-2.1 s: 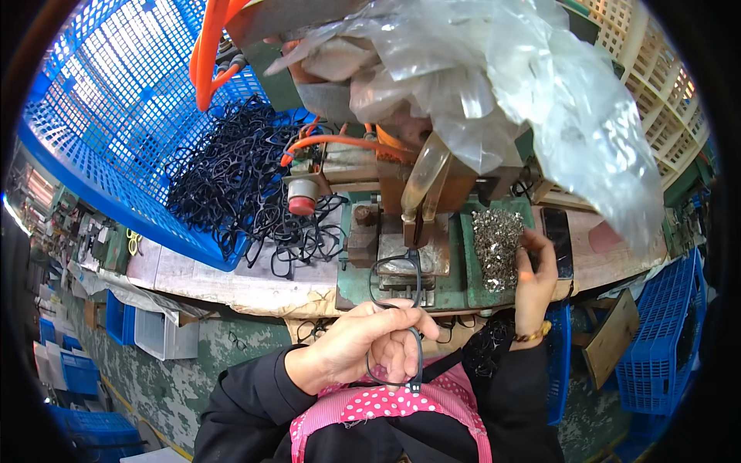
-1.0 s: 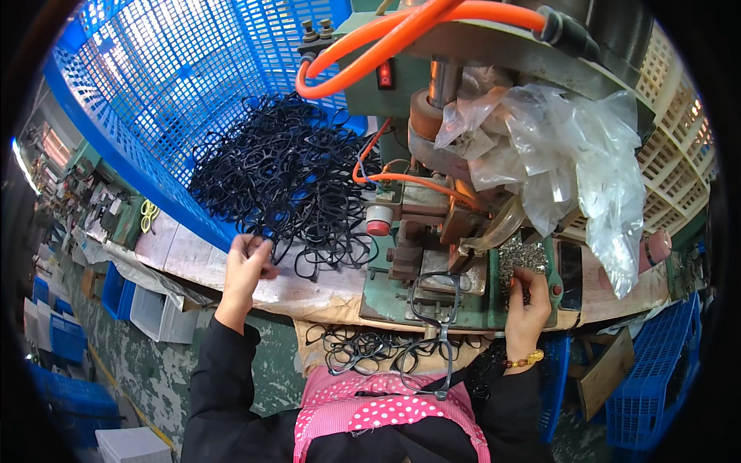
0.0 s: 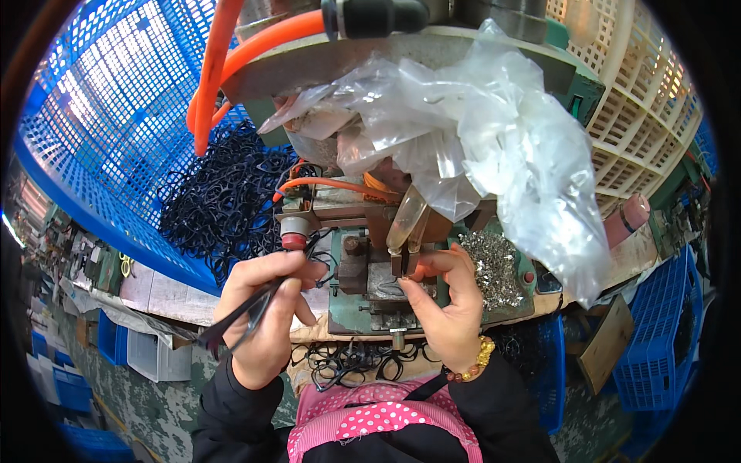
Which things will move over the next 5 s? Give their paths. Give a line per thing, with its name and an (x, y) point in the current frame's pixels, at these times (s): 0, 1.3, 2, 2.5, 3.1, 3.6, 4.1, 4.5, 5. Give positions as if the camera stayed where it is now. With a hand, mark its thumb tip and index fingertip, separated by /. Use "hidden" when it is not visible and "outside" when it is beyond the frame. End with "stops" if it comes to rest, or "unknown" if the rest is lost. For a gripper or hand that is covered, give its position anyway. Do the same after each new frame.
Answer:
black eyeglass frame: (266, 295) (405, 340) (407, 340) (407, 340) hidden hidden hidden hidden hidden
black eyeglass frame: hidden hidden (261, 214) (283, 299) (278, 256) (270, 252) (400, 338) (411, 338) (414, 337)
left hand: (292, 283)/(289, 253) (388, 358)/(415, 330) (250, 208)/(252, 211) (289, 292)/(286, 292) (302, 255)/(303, 245) (309, 263)/(321, 252) (401, 331)/(416, 370) (405, 331)/(419, 369) (251, 239)/(247, 234)
right hand: (409, 283)/(421, 265) (483, 297)/(491, 287) (486, 278)/(486, 273) (482, 285)/(480, 279) (411, 281)/(421, 264) (404, 278)/(423, 245) (517, 266)/(524, 250) (478, 277)/(483, 274) (484, 275)/(488, 275)

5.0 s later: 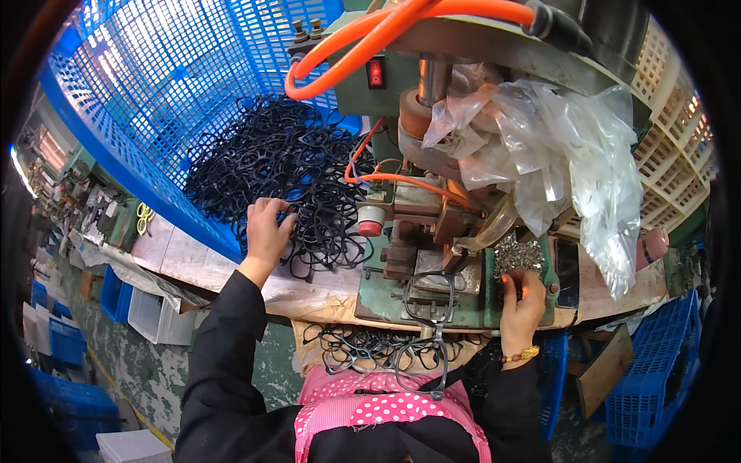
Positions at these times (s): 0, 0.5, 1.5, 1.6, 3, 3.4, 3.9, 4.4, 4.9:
black eyeglass frame: hidden (253, 249) (339, 233) (342, 235) (434, 330) (434, 330) (434, 330) hidden hidden
black eyeglass frame: hidden hidden hidden hidden hidden (307, 300) (322, 266) (333, 233) (435, 331)
left hand: (286, 210)/(282, 204) (232, 209)/(259, 222) (342, 220)/(367, 225) (362, 246)/(384, 257) (299, 210)/(296, 215) (311, 300)/(303, 297) (325, 260)/(334, 263) (350, 233)/(340, 223) (426, 340)/(448, 322)
right hand: (512, 280)/(515, 280) (515, 283)/(517, 276) (447, 268)/(471, 238) (447, 270)/(471, 239) (515, 281)/(514, 270) (515, 282)/(517, 278) (500, 280)/(502, 271) (443, 269)/(467, 243) (527, 269)/(542, 247)

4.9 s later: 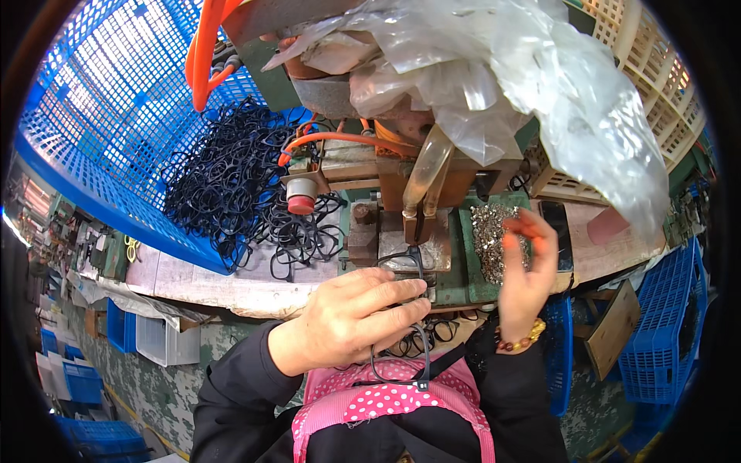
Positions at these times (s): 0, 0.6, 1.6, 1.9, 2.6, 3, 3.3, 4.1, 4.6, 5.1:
black eyeglass frame: hidden hidden hidden hidden hidden hidden hidden (298, 291) (298, 220) (371, 304)
brown paper sheet: (382, 338) (382, 338) (370, 319) (370, 326) (363, 339) (372, 341) stops
left hand: (405, 325)/(423, 304) (385, 325)/(396, 295) (315, 365)/(307, 353) (314, 366)/(310, 363) (310, 413)/(302, 403) (298, 213)/(296, 206) (280, 196)/(276, 189) (301, 299)/(299, 298) (305, 209)/(322, 222) (373, 278)/(396, 301)
right hand: (508, 238)/(521, 213) (489, 250)/(495, 247) (486, 241)/(489, 242) (492, 239)/(495, 240) (497, 260)/(503, 255) (498, 273)/(507, 276) (504, 271)/(506, 260) (494, 271)/(494, 262) (419, 250)/(440, 221) (429, 251)/(446, 211)

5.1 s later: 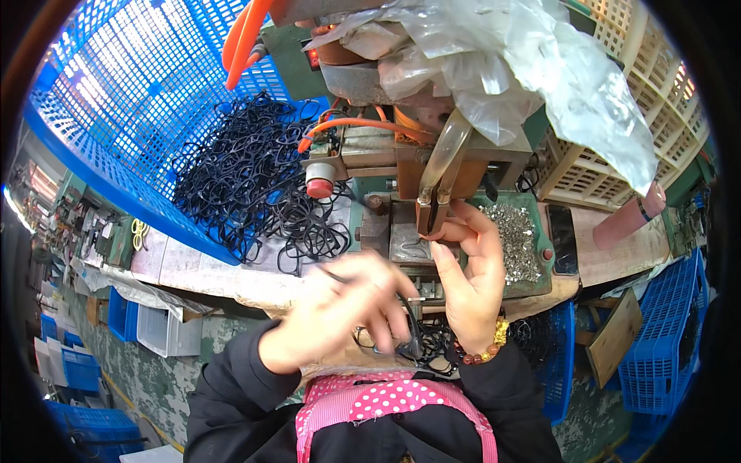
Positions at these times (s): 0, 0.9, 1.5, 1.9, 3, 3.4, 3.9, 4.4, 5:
black eyeglass frame: (376, 299) (427, 308) (429, 308) (429, 308) hidden hidden hidden hidden hidden
black eyeglass frame: hidden hidden (281, 208) (253, 212) (293, 215) (298, 211) (419, 304) stops
left hand: (381, 268)/(403, 292) (414, 298)/(421, 323) (279, 226)/(267, 227) (266, 214)/(262, 224) (297, 199)/(331, 199) (305, 198)/(332, 200) (420, 295)/(436, 321) (415, 295)/(429, 320) (335, 231)/(340, 219)
right hand: (435, 245)/(453, 206) (496, 256)/(500, 251) (509, 255)/(507, 242) (510, 257)/(509, 247) (421, 241)/(443, 211) (423, 240)/(448, 205) (510, 238)/(524, 213) (494, 255)/(501, 244) (509, 250)/(510, 246)

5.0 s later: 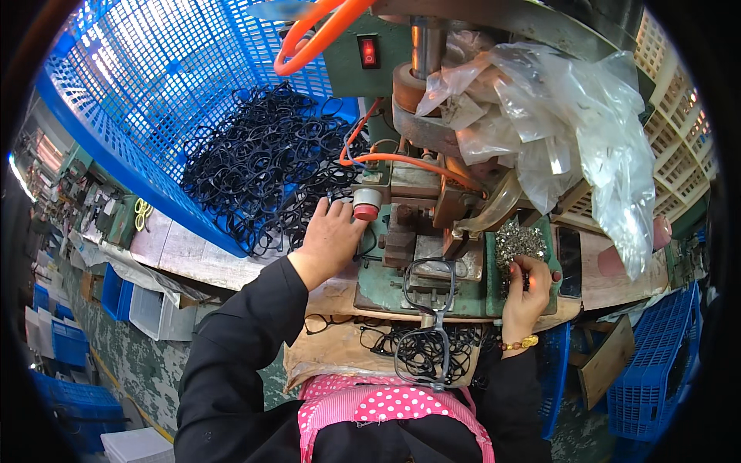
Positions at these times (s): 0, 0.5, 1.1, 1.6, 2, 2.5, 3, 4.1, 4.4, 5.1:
black eyeglass frame: hidden (291, 189) (360, 284) (372, 291) (399, 346) (322, 306) (313, 217) (428, 319) (435, 320) (437, 323)
left hand: (349, 232)/(356, 220) (296, 206)/(306, 186) (403, 289)/(410, 300) (401, 292)/(406, 300) (398, 349)/(405, 324) (336, 298)/(347, 309) (332, 199)/(374, 203) (442, 309)/(450, 337) (441, 311)/(447, 338) (261, 180)/(263, 181)
right hand: (520, 268)/(522, 264) (517, 269)/(521, 263) (437, 330)/(424, 322) (511, 273)/(517, 267) (508, 271)/(512, 268) (513, 266)/(513, 257) (445, 258)/(463, 240) (539, 270)/(546, 254) (508, 272)/(514, 267) (519, 270)/(526, 268)

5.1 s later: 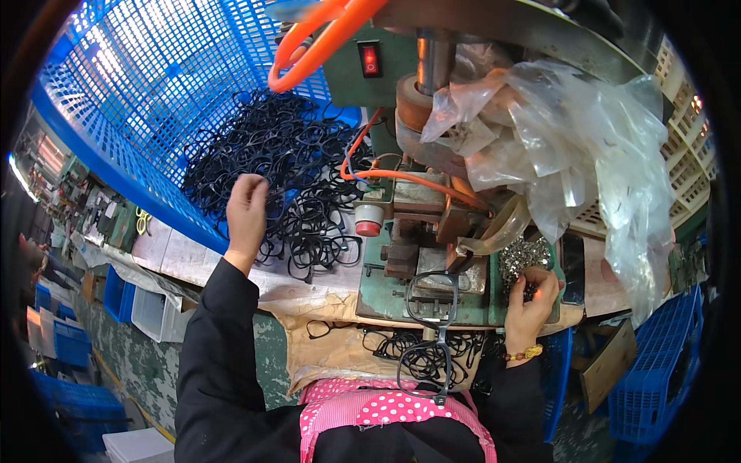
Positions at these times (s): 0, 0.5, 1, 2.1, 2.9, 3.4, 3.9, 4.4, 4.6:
black eyeglass frame: hidden (265, 234) (284, 252) (431, 329) (438, 329) (438, 329) (438, 329) (438, 329) hidden
black eyeglass frame: hidden hidden hidden hidden hidden hidden hidden (261, 181) (270, 212)
left hand: (264, 185)/(265, 186) (254, 227)/(254, 224) (271, 246)/(279, 240) (445, 329)/(451, 361) (377, 293)/(387, 298) (303, 217)/(290, 222) (256, 201)/(252, 198) (254, 175)/(254, 169) (259, 168)/(259, 165)
right hand: (523, 279)/(530, 277) (525, 280)/(526, 273) (518, 280)/(521, 273) (496, 274)/(507, 250) (513, 272)/(517, 267) (523, 275)/(525, 269) stops

